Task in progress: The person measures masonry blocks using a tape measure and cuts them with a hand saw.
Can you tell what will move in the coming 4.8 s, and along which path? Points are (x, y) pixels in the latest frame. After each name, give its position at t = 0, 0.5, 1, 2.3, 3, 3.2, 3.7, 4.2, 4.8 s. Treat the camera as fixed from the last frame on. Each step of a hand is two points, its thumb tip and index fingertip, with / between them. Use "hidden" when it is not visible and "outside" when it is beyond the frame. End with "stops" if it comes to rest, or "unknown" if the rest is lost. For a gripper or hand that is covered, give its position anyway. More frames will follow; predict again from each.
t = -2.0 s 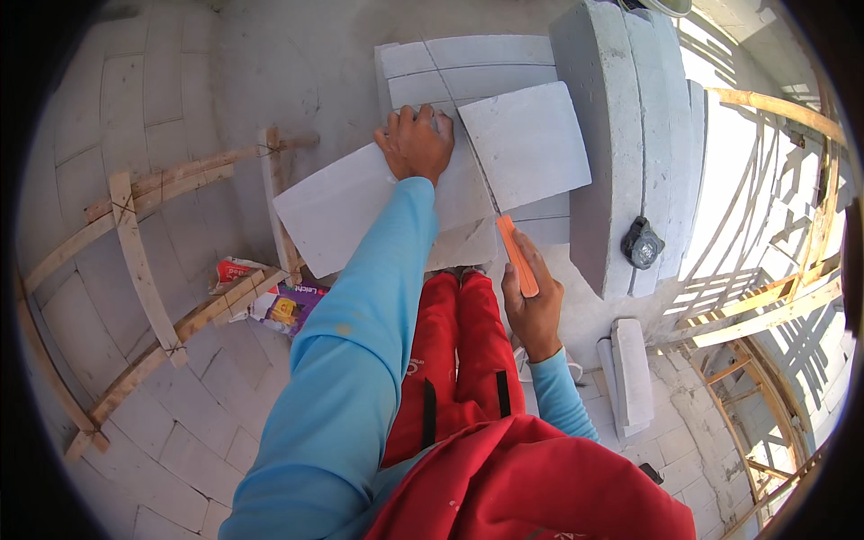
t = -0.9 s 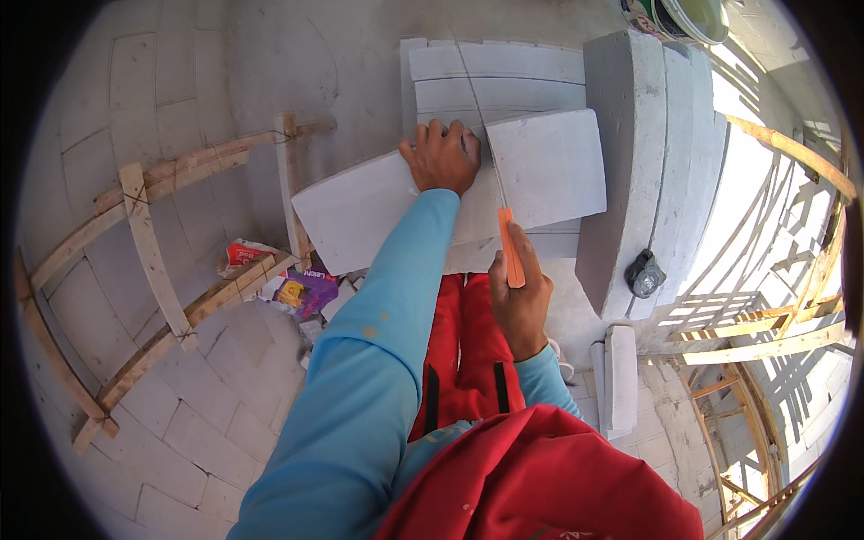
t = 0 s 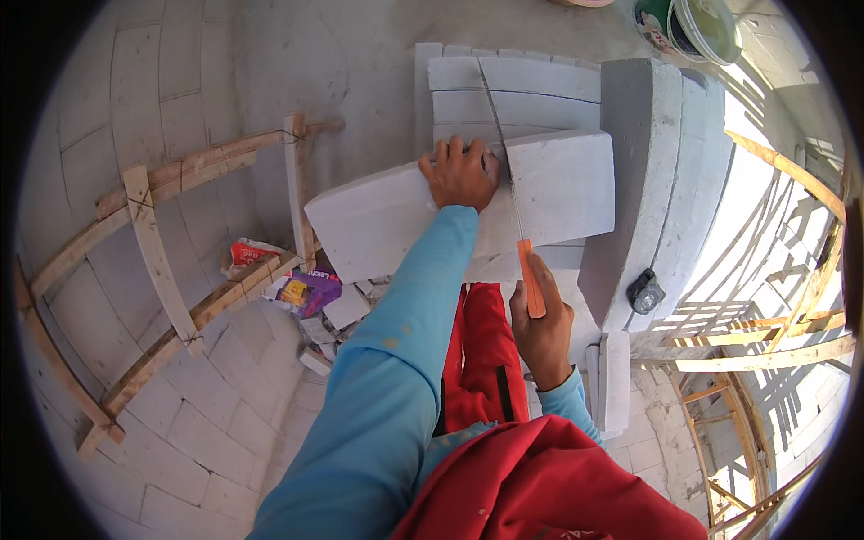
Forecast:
hand saw with orange handle: (521, 229) (529, 241) (531, 262) (531, 265) (545, 327) (535, 277) (539, 298) (536, 281) (526, 304)
left hand: (484, 153)/(477, 151) (480, 158)/(474, 160) (477, 150)/(471, 152) (477, 146)/(470, 140) (474, 132)/(466, 121) (471, 137)/(463, 124) (467, 130)/(459, 119) (471, 131)/(462, 118) (478, 261)/(487, 198)
right hand: (529, 298)/(541, 265) (534, 314)/(547, 281) (535, 328)/(551, 296) (533, 316)/(546, 293) (549, 363)/(557, 346) (539, 325)/(547, 303) (545, 341)/(554, 322) (539, 320)/(548, 301) (521, 337)/(537, 320)

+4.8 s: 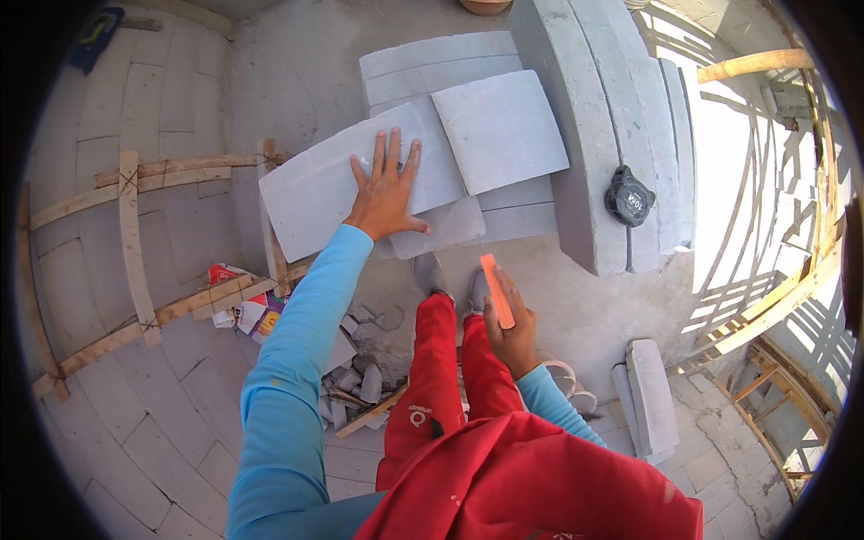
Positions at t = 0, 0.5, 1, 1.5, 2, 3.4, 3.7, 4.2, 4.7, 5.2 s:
hand saw with orange handle: (483, 251) (481, 280) (476, 258) (460, 220) (457, 209) (458, 217) (474, 342) (482, 336) (477, 283) (469, 229)
long white masonry block: (359, 180) (355, 181) (351, 171) (339, 168) (342, 162) (344, 154) (340, 148) (345, 150) (352, 145) (353, 140)
left hand: (425, 224)/(416, 145) (410, 224)/(418, 157) (403, 212)/(418, 136) (394, 206)/(414, 127) (388, 205)/(412, 125) (384, 195)/(412, 117) (382, 190)/(411, 114) (383, 184)/(410, 112) (382, 181)/(410, 109) (375, 167)/(406, 106)
right hand: (489, 300)/(502, 268) (484, 339)/(495, 309) (479, 328)/(501, 286) (457, 279)/(480, 244) (450, 257)/(477, 214) (459, 295)/(485, 254) (473, 421)/(502, 380) (476, 382)/(504, 340) (471, 346)/(494, 306) (468, 313)/(491, 271)

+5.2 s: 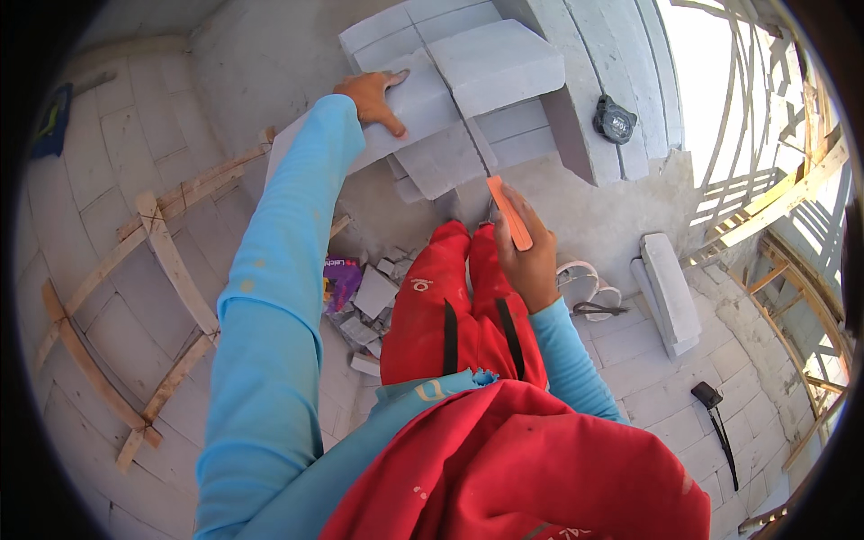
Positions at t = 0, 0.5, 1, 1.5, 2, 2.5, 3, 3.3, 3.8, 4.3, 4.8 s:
hand saw with orange handle: (489, 174) (478, 160) (479, 155) (481, 150) (603, 172) (637, 83) (467, 131) (467, 136) (479, 154) (492, 179) (510, 205)
long white masonry block: (365, 116) (362, 115) (368, 112) (369, 121) (365, 136) (377, 149) stops
left hand: (393, 135)/(401, 74) (390, 130)/(398, 73) (387, 121)/(397, 65) (396, 133)/(397, 73) (410, 158)/(407, 86) (430, 173)/(423, 120) (407, 138)/(374, 87) (438, 126)/(402, 81) (438, 118)/(403, 78) (432, 118)/(398, 78) (431, 114)/(396, 76)
right hand: (502, 236)/(512, 203) (493, 226)/(504, 192) (498, 212)/(506, 180) (495, 200)/(506, 166) (627, 247)/(641, 213) (646, 132)/(657, 108) (481, 173)/(489, 142) (479, 183)/(489, 154) (496, 204)/(501, 176) (514, 223)/(520, 196) (529, 247)/(534, 222)

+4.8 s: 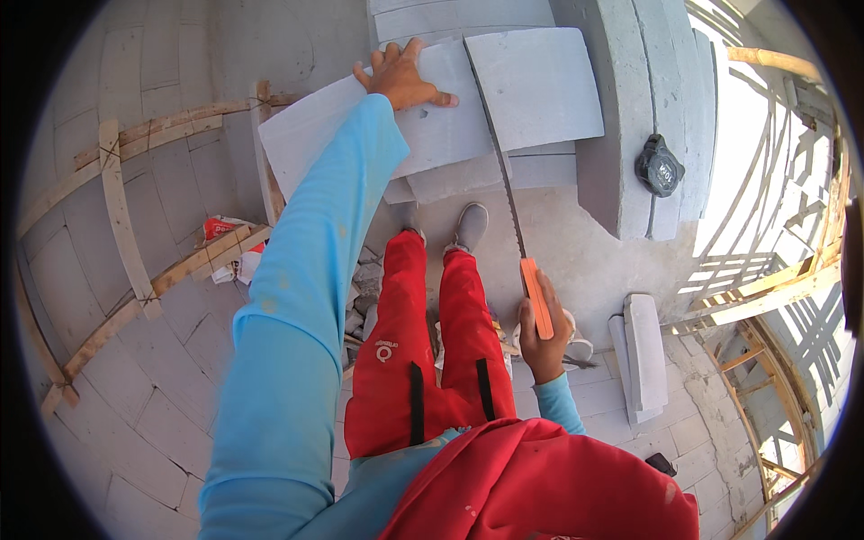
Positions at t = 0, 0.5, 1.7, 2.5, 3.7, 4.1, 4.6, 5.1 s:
hand saw with orange handle: (518, 238) (521, 251) (478, 191) (483, 195) (486, 277) (499, 188) (506, 257) (503, 169)
left hand: (454, 101)/(427, 46) (455, 103)/(431, 46) (272, 133)/(275, 139) (280, 135)/(290, 142) (274, 139)/(284, 142) (280, 147)/(294, 149) stops
right hand: (526, 294)/(541, 266) (527, 312)/(541, 288) (472, 258)/(495, 232) (471, 266)/(493, 244) (476, 340)/(501, 316) (499, 233)/(513, 209) (504, 315)/(524, 289) (506, 217)/(517, 197)

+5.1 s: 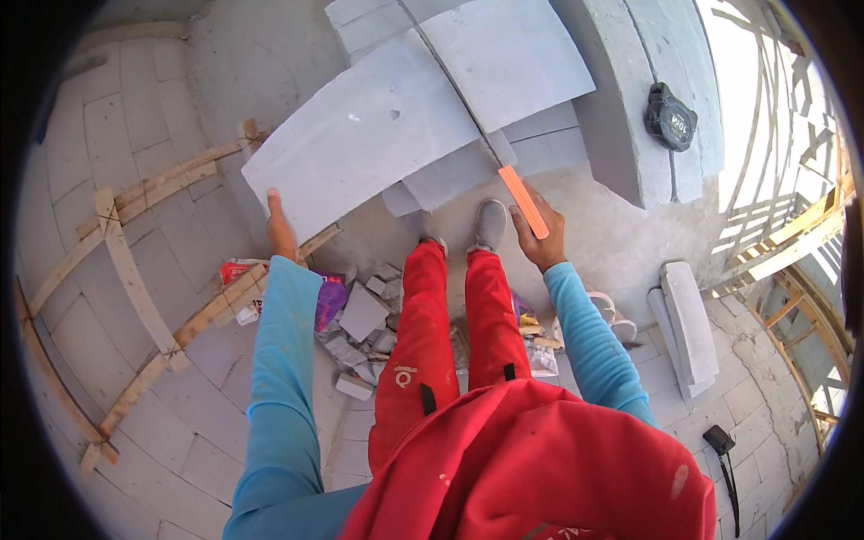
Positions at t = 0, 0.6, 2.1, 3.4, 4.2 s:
hand saw with orange handle: (497, 159) (740, 86) (725, 99) stops
long white masonry block: (365, 132) (372, 136) (325, 146) (355, 191) hidden
left hand: (270, 194)/(290, 192) (279, 192)/(290, 189) (238, 228)/(228, 216) (295, 292)/(310, 276) outside/(76, 227)
right hand: (512, 209)/(519, 186) (734, 147)/(743, 143) outside (367, 202)/(416, 182) unknown

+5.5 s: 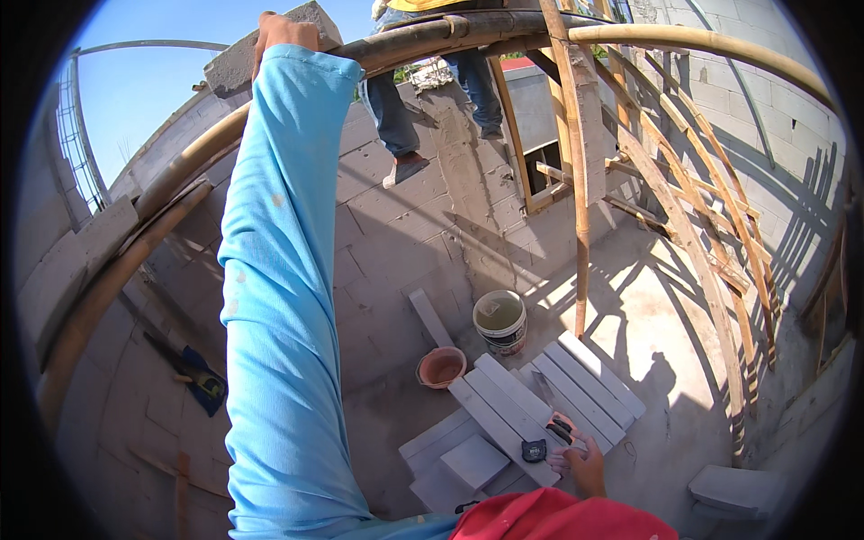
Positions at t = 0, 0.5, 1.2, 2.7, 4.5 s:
long white masonry block: (263, 51) (277, 37) (277, 44) hidden hidden
short white masonry block piece: (475, 462) (475, 462) (475, 462) (475, 462) (445, 505)
left hand: (315, 43)/(301, 35) (304, 38)/(298, 24) (291, 36)/(300, 26) outside (461, 515)/(446, 530)
right hand: (567, 450)/(574, 434) (597, 454)/(604, 439) (606, 468)/(612, 453) outside (570, 422)/(569, 411)

